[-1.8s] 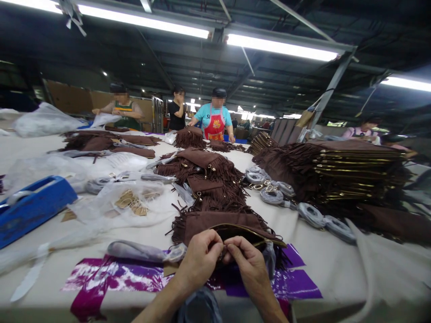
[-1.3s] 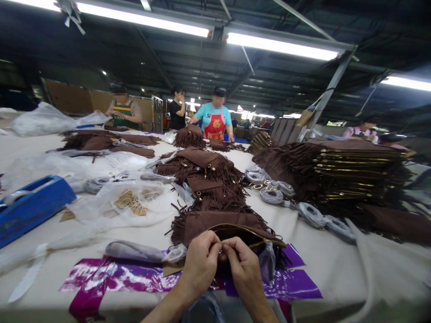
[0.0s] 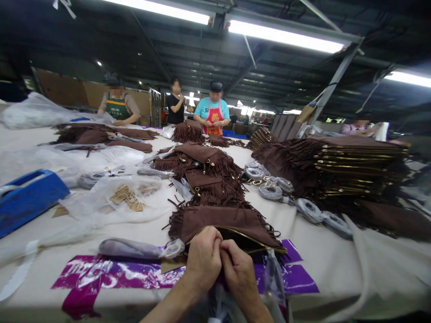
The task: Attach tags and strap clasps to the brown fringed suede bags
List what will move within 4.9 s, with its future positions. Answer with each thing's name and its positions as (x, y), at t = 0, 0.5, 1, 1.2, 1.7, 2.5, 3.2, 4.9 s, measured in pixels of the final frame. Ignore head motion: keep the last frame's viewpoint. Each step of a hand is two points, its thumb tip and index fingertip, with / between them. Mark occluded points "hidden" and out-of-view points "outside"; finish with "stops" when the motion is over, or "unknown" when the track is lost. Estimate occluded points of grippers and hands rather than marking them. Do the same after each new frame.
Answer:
coiled plastic-wrapped strap with clasp: (219, 307) (217, 311) (218, 311) (217, 310) (218, 309) (218, 308) (218, 308) (229, 278)
left hand: (215, 240)/(218, 249) (214, 244)/(217, 252) (217, 246)/(217, 255) (217, 246)/(217, 255) (217, 246)/(217, 255) (217, 245)/(217, 253) (217, 244)/(217, 253) (204, 230)/(208, 236)
right hand: (221, 247)/(217, 256) (225, 244)/(224, 252) (225, 244)/(224, 250) (225, 244)/(224, 251) (225, 243)/(225, 251) (225, 243)/(225, 250) (225, 241)/(225, 248) (252, 302)/(234, 300)

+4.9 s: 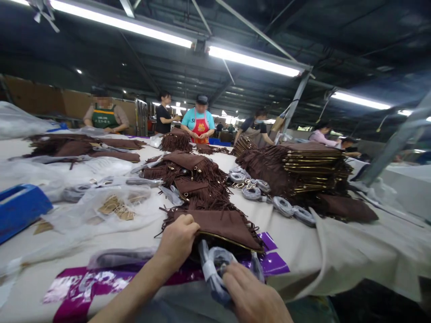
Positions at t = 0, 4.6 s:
brown fringed suede bag: (217, 228) outside
left hand: (193, 230)/(197, 235) (189, 221)/(204, 211)

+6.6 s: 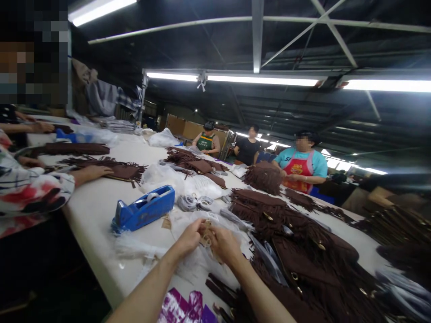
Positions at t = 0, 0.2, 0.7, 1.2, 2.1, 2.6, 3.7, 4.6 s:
brown fringed suede bag: (269, 296) (269, 296) (269, 296) (269, 296) (269, 296) (269, 296) outside (260, 321)
brown paper hang tag with string: (207, 235) (205, 238) (230, 255) (299, 319) hidden hidden hidden hidden
left hand: (200, 240)/(210, 225) (199, 239)/(210, 225) (205, 236)/(215, 228) (270, 295)/(284, 265) outside unknown
right hand: (211, 237)/(206, 237) (205, 233)/(203, 233) (252, 219)/(257, 226) (303, 249)/(311, 259) unknown

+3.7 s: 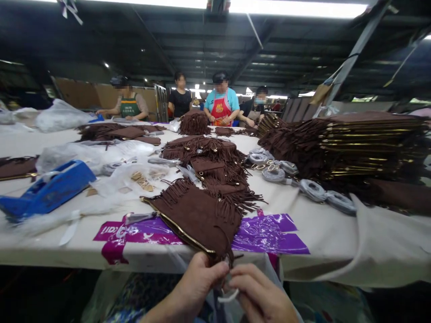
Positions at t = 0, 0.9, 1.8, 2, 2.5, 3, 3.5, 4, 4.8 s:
brown fringed suede bag: (195, 218) (187, 207) (188, 205) (188, 204) (189, 205) (192, 202) (191, 205) stops
left hand: (232, 264)/(227, 262) (212, 245)/(210, 248) (210, 228)/(210, 236) (206, 237)/(206, 239) (211, 238)/(211, 239) (217, 238)/(219, 237) (220, 241)/(223, 234) (220, 242)/(224, 232) (204, 234)/(203, 246)

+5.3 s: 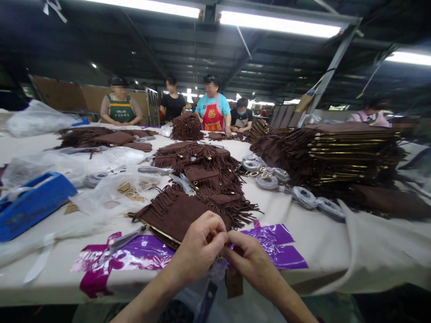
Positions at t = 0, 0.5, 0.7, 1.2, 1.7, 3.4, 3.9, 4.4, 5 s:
brown fringed suede bag: (183, 218) (183, 218) (183, 218) (183, 218) (183, 218) (207, 210) (203, 210) stops
brown paper hang tag with string: (234, 282) (233, 277) (236, 276) (233, 273) (232, 252) hidden hidden hidden hidden
left hand: (222, 235)/(222, 243) (222, 248)/(224, 254) (223, 244)/(222, 258) (221, 242)/(218, 244) (223, 248)/(226, 248) (182, 243)/(179, 230) unknown
right hand: (221, 249)/(222, 255) (221, 237)/(223, 241) (224, 237)/(226, 239) (232, 260)/(230, 253) (240, 255)/(229, 250) unknown

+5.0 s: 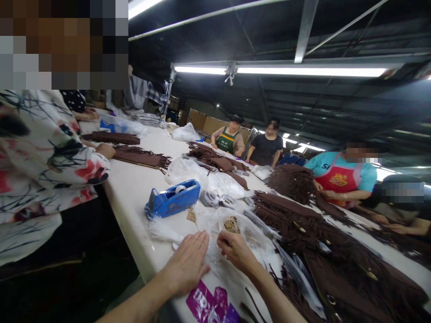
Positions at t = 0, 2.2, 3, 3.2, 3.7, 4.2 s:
left hand: (206, 266)/(210, 239) outside unknown

